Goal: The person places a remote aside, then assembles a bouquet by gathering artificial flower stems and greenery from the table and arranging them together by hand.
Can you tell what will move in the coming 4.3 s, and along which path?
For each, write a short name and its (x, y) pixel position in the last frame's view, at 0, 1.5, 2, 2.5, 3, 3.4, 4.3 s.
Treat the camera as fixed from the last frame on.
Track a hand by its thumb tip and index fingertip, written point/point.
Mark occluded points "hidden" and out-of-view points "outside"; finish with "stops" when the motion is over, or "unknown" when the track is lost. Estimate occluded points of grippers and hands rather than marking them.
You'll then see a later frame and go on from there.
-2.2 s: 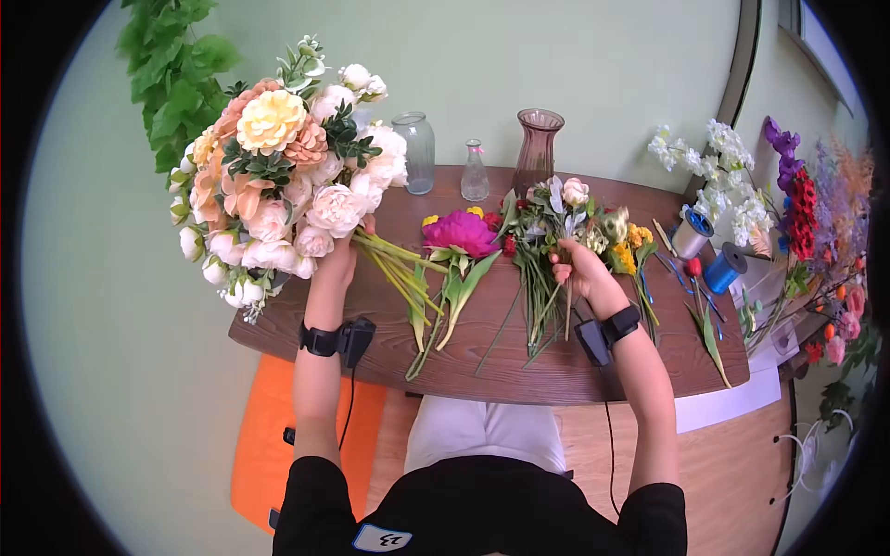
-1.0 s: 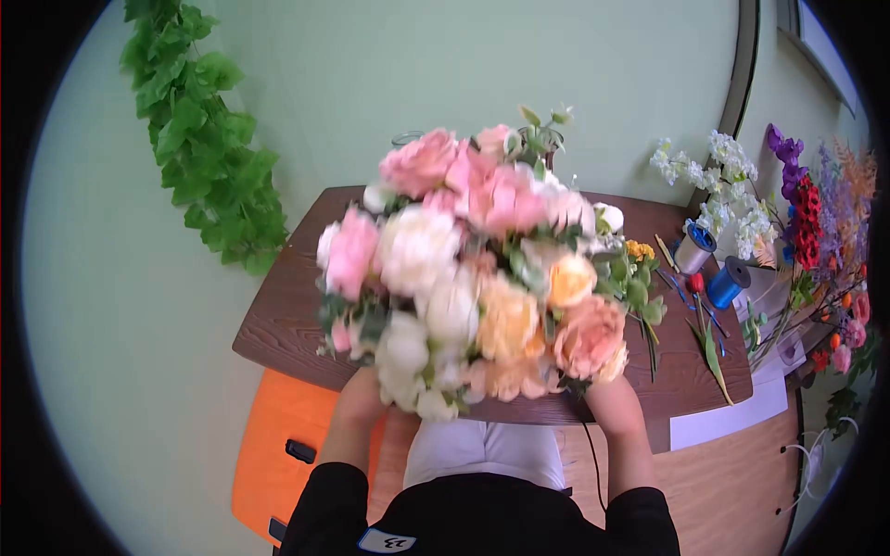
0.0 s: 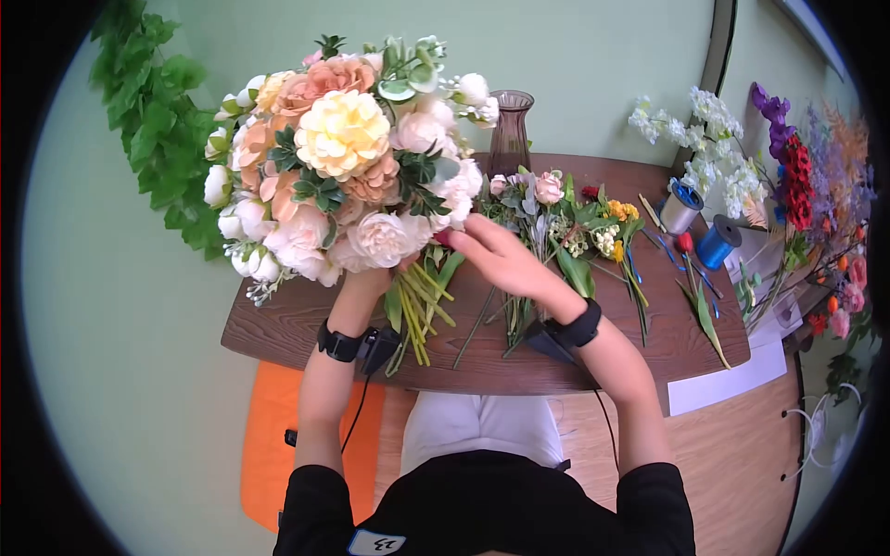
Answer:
large peach, pink and white bouquet: (350, 174) (358, 197) (350, 208) (353, 225) (329, 234) (313, 187) (352, 166)
mauve and pink rose bunch: (535, 202) (535, 202) (535, 202) (543, 192) (579, 138) (589, 152) (640, 170)
left hand: (387, 219)/(406, 226) (369, 251)/(394, 251) (375, 290)/(390, 289) (346, 315)/(352, 312) (343, 325)/(345, 323) (364, 226)/(379, 233) (400, 215)/(403, 225)
right hand: (455, 245)/(450, 237) (583, 252)/(589, 251) (536, 260)/(552, 256) (539, 247)/(540, 252) (558, 205)/(555, 200) (535, 197)/(525, 212) (542, 188)/(540, 216)

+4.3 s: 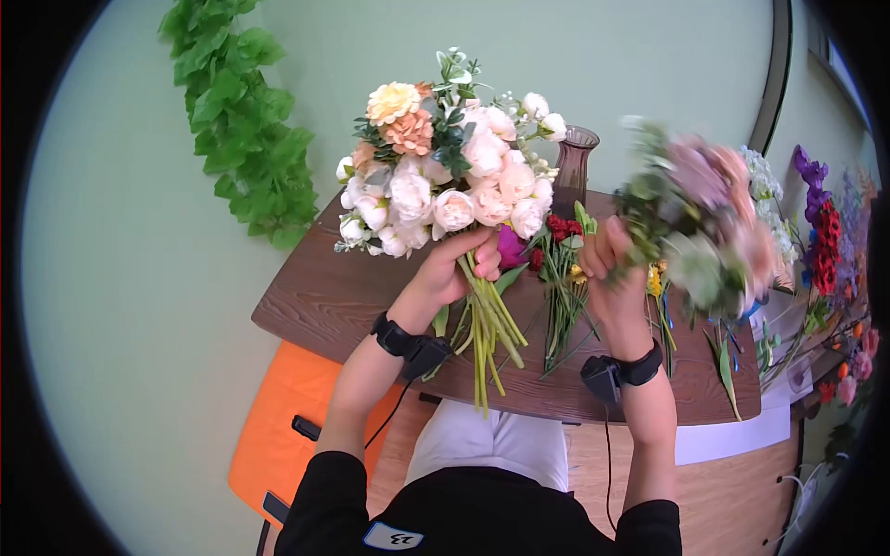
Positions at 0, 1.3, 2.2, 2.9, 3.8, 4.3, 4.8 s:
large peach, pink and white bouquet: (445, 174) (464, 180) (453, 177) (435, 191) (466, 259) (467, 259) (463, 241)
mauve and pink rose bunch: (695, 222) (619, 259) (661, 186) hidden hidden hidden hidden
left hand: (483, 228)/(484, 238) (517, 269)/(523, 244) (499, 254)/(502, 249) (488, 236)/(484, 242) (407, 365)/(406, 360) (408, 349)/(407, 344) (457, 254)/(455, 253)
right hand: (615, 226)/(609, 250) (591, 248)/(588, 227) (578, 245)/(574, 219) unknown

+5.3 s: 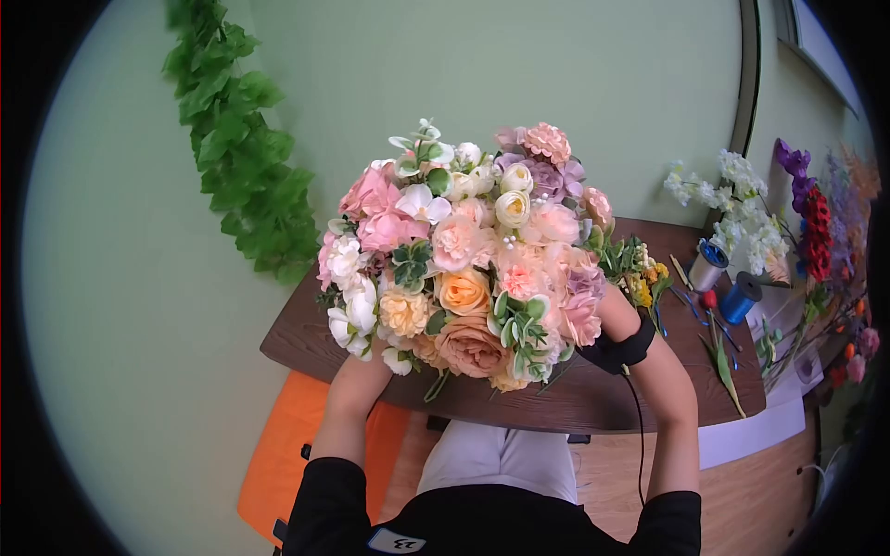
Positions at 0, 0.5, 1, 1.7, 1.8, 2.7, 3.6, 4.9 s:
large peach, pink and white bouquet: (452, 264) (450, 258) (444, 265) (470, 283) (471, 284) (458, 277) (452, 260) (444, 248)
mauve and pink rose bunch: hidden hidden hidden hidden hidden hidden (528, 157) (497, 142)
left hand: (401, 362)/(402, 355) (396, 363)/(398, 355) (384, 371)/(386, 362) (388, 365)/(385, 352) (389, 362)/(387, 352) (389, 356)/(389, 351) (409, 347)/(407, 345) (436, 335)/(432, 334)

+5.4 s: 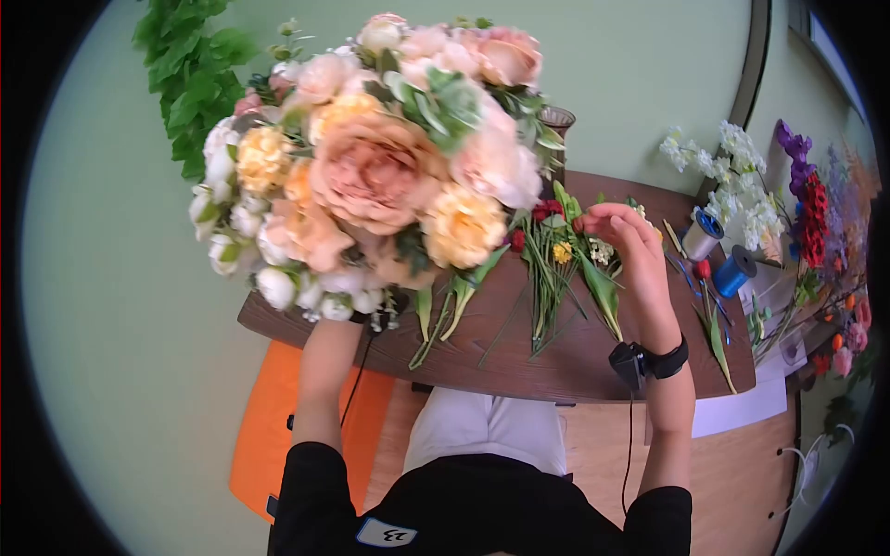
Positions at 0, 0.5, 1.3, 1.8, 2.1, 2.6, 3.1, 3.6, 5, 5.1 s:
large peach, pink and white bouquet: (369, 167) (361, 166) (385, 162) (392, 166) (403, 179) (419, 189) (421, 194) (399, 182) (395, 210) (389, 203)
mauve and pink rose bunch: (480, 58) (477, 86) (487, 95) (499, 95) (515, 102) (537, 104) (540, 112) (498, 103) (484, 117) (476, 114)
white berry sprig with green leaves: (605, 243) (623, 235) (653, 185) (530, 220) (537, 217) (565, 218) (560, 227) (508, 216) (533, 265) (528, 270)
left hand: (456, 290)/(449, 291) (498, 279)/(488, 280) (452, 218)/(446, 219) (460, 243)/(460, 238) (461, 249)/(462, 243) (463, 256)/(463, 251) (412, 369)/(414, 361) (410, 369)/(411, 360) (389, 359)/(389, 349) (390, 357)/(389, 348)
right hand: (615, 219)/(595, 213) (636, 267)/(633, 271) (603, 207)/(605, 195) (481, 249)/(478, 232) (483, 253)/(479, 231) (509, 246)/(513, 230) (479, 262)/(483, 245) (564, 263)/(550, 249) (563, 232)/(550, 172) (562, 235)/(545, 178)

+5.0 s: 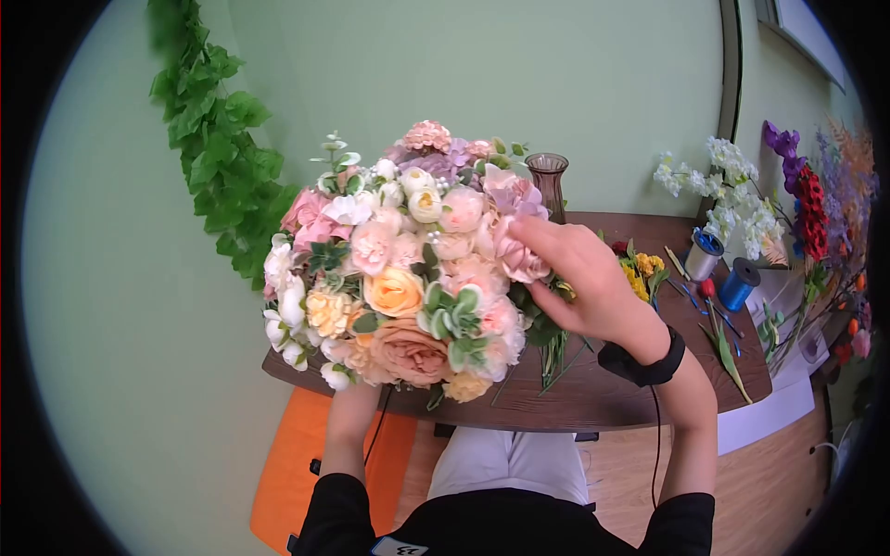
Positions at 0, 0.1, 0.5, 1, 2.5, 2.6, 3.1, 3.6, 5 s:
large peach, pink and white bouquet: (406, 264) (400, 258) (405, 265) (409, 266) (397, 243) (388, 235) (443, 265) (445, 273) (438, 251)
mauve and pink rose bunch: (480, 174) (472, 171) (476, 169) (481, 166) (502, 162) (501, 151) (531, 175) (512, 157) hidden
white berry sprig with green leaves: (535, 306) (532, 310) (546, 306) (549, 313) (551, 221) (549, 213) hidden hidden hidden
left hand: (406, 399)/(406, 391) (407, 397)/(407, 389) (406, 394)/(405, 385) (399, 389)/(396, 380) (388, 355)/(379, 347) (398, 327)/(388, 320) (389, 376)/(378, 366) (381, 378)/(378, 368) (401, 339)/(404, 336)
right hand: (542, 274)/(520, 227) (543, 277)/(517, 232) (547, 262)/(534, 217) (534, 248)/(529, 220) (635, 210)/(615, 208) (638, 215)/(619, 213) (591, 177)/(578, 148) (526, 214)/(517, 187) (610, 168)/(592, 138)

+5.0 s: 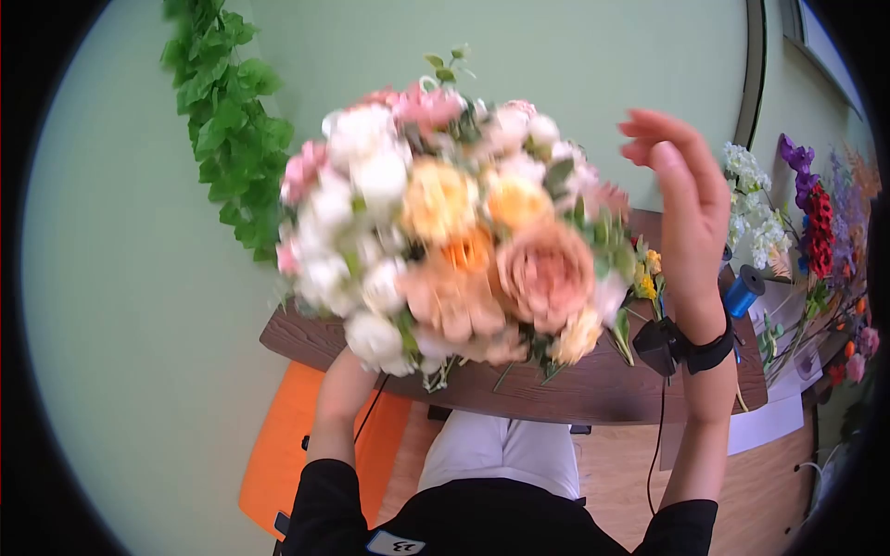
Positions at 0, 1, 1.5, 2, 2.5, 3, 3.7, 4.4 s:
large peach, pink and white bouquet: (452, 229) (483, 209) (487, 205) (468, 207) (451, 206) (420, 202) (451, 187) (479, 177)
white berry sprig with green leaves: hidden (614, 222) (612, 205) (593, 190) (584, 181) (582, 146) hidden hidden
left hand: (409, 318)/(411, 315) (512, 285)/(517, 274) (521, 277)/(525, 264) (500, 277)/(499, 247) (500, 274)/(494, 250) (478, 250)/(484, 249) (515, 239)/(514, 246) (531, 225)/(527, 219)
right hand: (654, 155)/(636, 124) (496, 314)/(494, 290) (505, 304)/(503, 299) (489, 304)/(489, 288) (490, 293)/(491, 270) (481, 315)/(473, 291) (492, 281)/(501, 259) (517, 258)/(528, 245)

